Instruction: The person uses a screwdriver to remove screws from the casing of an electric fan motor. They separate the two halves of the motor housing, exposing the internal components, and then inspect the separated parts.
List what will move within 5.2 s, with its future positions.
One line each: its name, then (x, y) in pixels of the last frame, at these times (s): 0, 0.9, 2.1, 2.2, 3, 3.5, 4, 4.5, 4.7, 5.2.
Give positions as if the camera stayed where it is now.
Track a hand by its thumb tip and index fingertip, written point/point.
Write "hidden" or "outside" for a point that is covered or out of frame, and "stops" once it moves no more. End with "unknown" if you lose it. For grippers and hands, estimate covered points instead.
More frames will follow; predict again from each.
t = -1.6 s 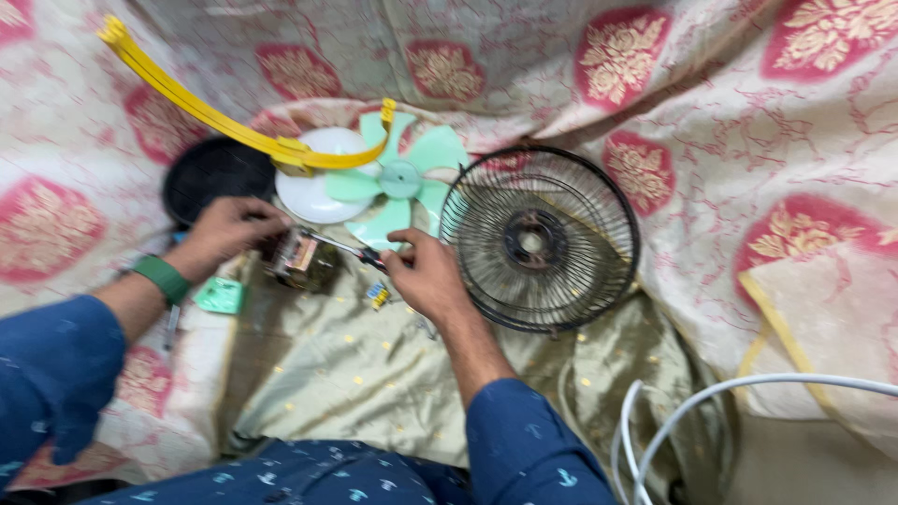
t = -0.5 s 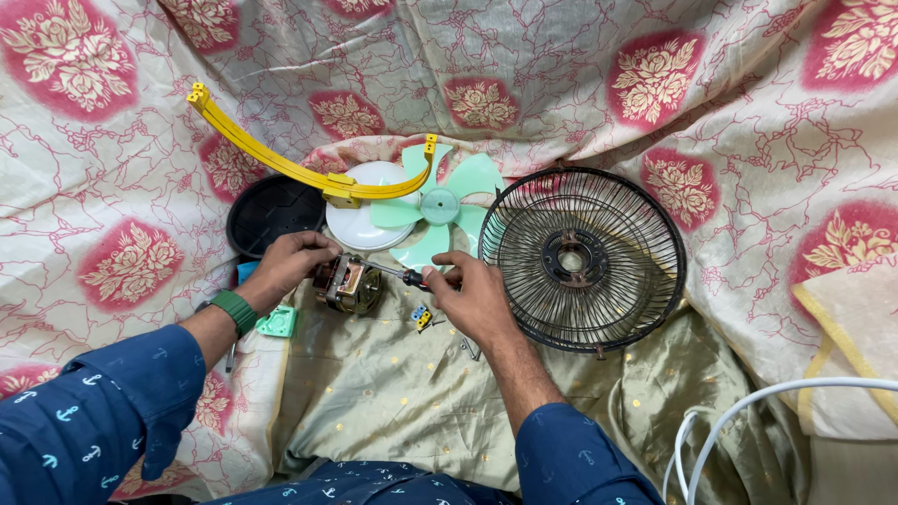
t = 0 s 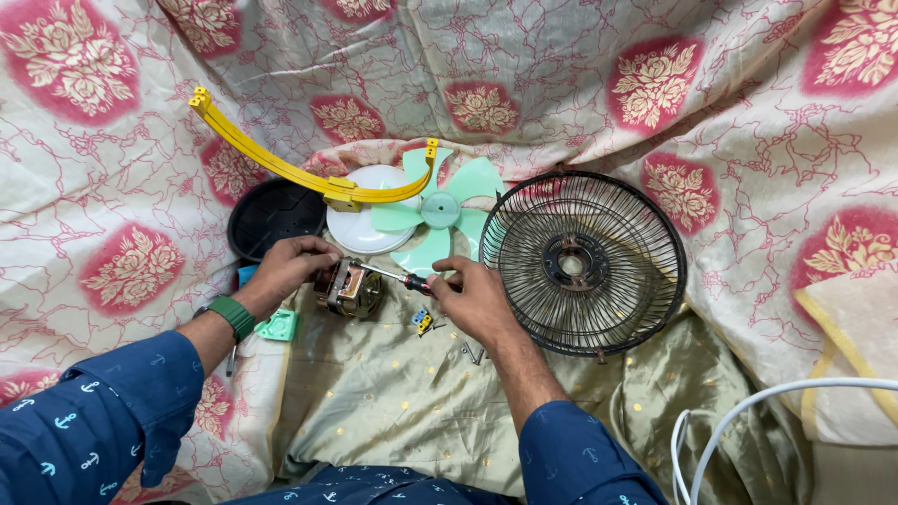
screwdriver with black and red handle: (403, 279) (403, 281) (405, 278) (405, 280) (405, 278) (419, 273) (453, 274) (475, 273) (475, 273) (434, 279)
left hand: (332, 253)/(335, 257) (336, 254)/(335, 261) (336, 254)/(331, 262) (335, 253)/(328, 263) (336, 250)/(331, 262) (329, 247)/(323, 249) (415, 323)/(412, 314) (456, 355)/(460, 349) (458, 344)/(458, 336) (377, 292)/(332, 253)
right hand: (431, 285)/(436, 268) (428, 302)/(426, 267) (429, 293)/(429, 258) (429, 295)/(430, 260) (431, 293)/(430, 264) (443, 289)/(443, 266) (465, 284)/(458, 292) (474, 292)/(478, 296) (472, 293)/(479, 294) (423, 296)/(438, 301)

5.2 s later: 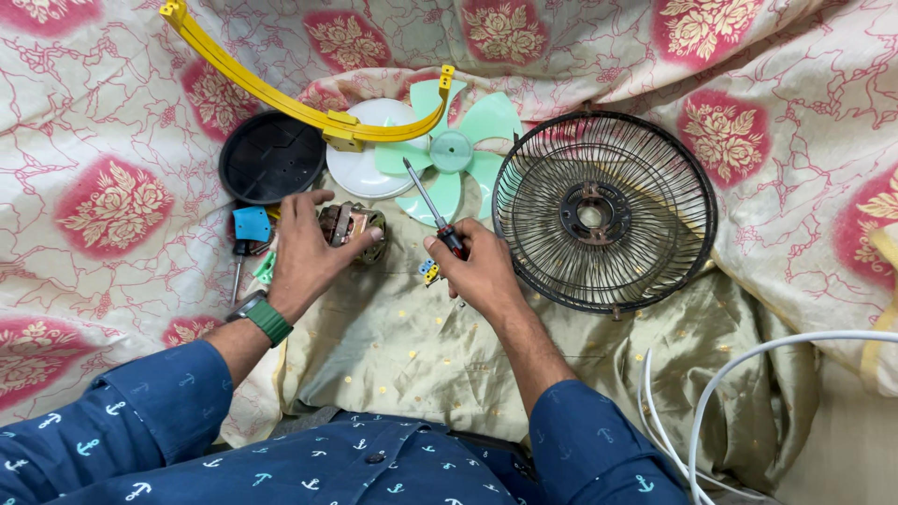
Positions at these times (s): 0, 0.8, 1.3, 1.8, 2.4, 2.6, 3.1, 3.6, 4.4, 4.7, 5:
screwdriver with black and red handle: (439, 222) (403, 202) (398, 208) (430, 219) (436, 218) (438, 218) (435, 228) (424, 240) (406, 250) (405, 249) (402, 244)
metal electric fan motor: (354, 231) (358, 231) (372, 242) (373, 239) (367, 238) (366, 236) (357, 233) (362, 228) (346, 228) stops
left hand: (377, 236)/(326, 193) (368, 250)/(350, 205) (376, 266)/(373, 214) (381, 259)/(368, 206) (383, 263)/(333, 217) (378, 263)/(337, 215) (370, 262)/(341, 201) (375, 254)/(344, 197) (367, 242)/(329, 198) (365, 241)/(331, 196) (363, 241)/(335, 202)
right hand: (427, 241)/(443, 246) (389, 229)/(399, 221) (397, 236)/(414, 244) (420, 240)/(428, 252) (427, 243)/(429, 250) (426, 241)/(430, 249) (429, 254)/(432, 263) (414, 258)/(427, 278) (420, 262)/(417, 250) (416, 259)/(415, 248) (409, 261)/(412, 239)

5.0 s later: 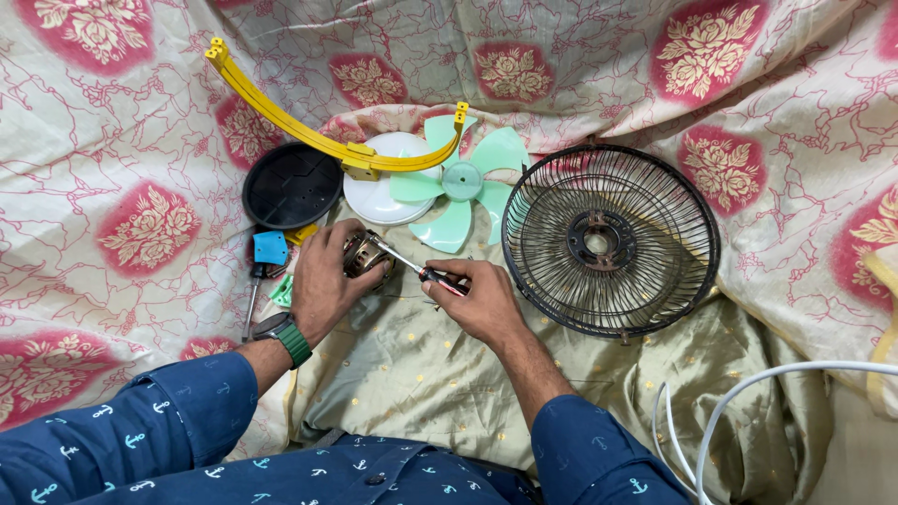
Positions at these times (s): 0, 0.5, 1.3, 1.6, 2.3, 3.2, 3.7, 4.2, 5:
right hand: (428, 287)/(431, 265) (424, 273)/(429, 288) (431, 282)/(439, 260) (438, 274)/(442, 265) (441, 275)/(443, 255) (447, 278)/(464, 228) (449, 269)/(455, 247) (443, 276)/(457, 235) (457, 271)/(461, 243)

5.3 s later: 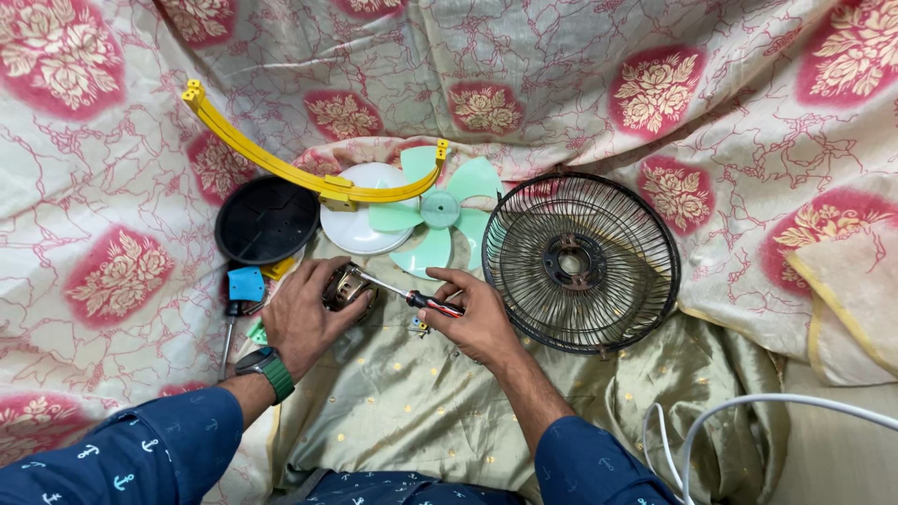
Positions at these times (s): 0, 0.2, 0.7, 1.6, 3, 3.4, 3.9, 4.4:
right hand: (420, 314)/(424, 271) (432, 300)/(424, 285) (413, 312)/(421, 271) (433, 296)/(424, 286) (435, 292)/(432, 286) (421, 302)/(428, 265) (428, 302)/(430, 282) (435, 300)/(438, 281)

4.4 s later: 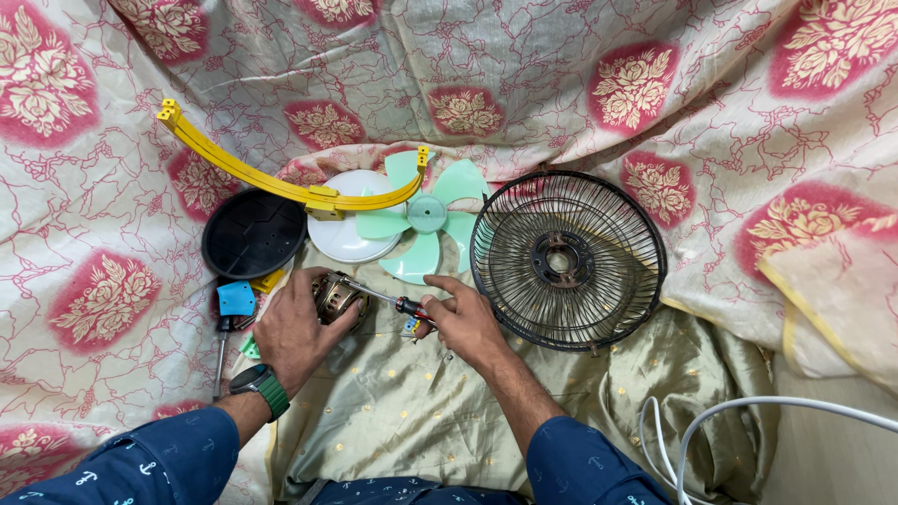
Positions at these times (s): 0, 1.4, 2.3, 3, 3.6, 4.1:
screwdriver with black and red handle: (396, 303) (397, 298) (396, 306) (401, 296) (369, 278) (361, 282)
left hand: (356, 305)/(320, 273) (357, 308)/(325, 271) (360, 305)/(327, 268) (325, 271)/(318, 265) (338, 277)/(331, 272) (344, 274)/(332, 273)
right hand: (425, 302)/(428, 282) (413, 303)/(419, 263) (412, 323)/(418, 283) (412, 318)/(420, 300) (362, 307)/(373, 299) (357, 313)/(362, 285)

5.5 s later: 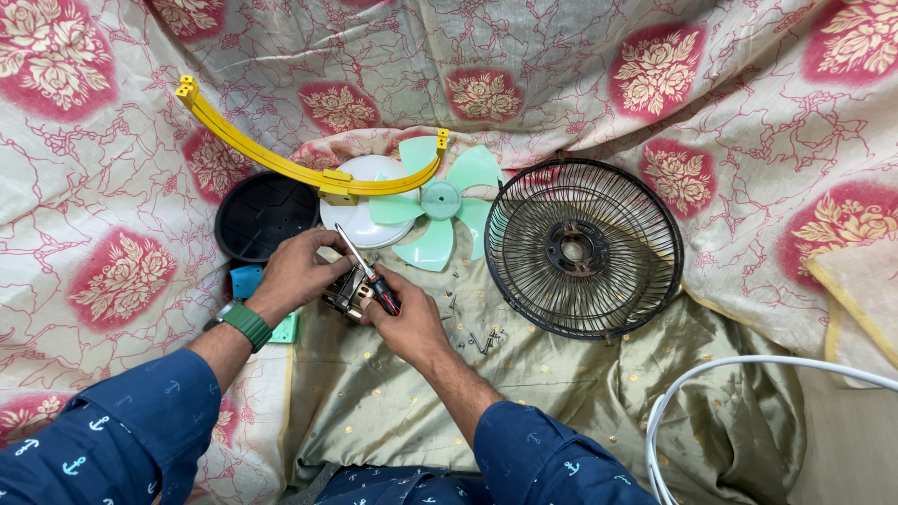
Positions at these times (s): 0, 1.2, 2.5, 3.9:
screwdriver with black and red handle: (370, 274) (445, 257) (453, 271) (460, 273)
left hand: (354, 262)/(346, 254) (375, 249)/(370, 244) (373, 255)/(380, 247) (374, 250)/(385, 247)
right hand: (368, 304)/(378, 267) (424, 263)/(431, 293) (429, 273)/(438, 309) (436, 275)/(446, 309)

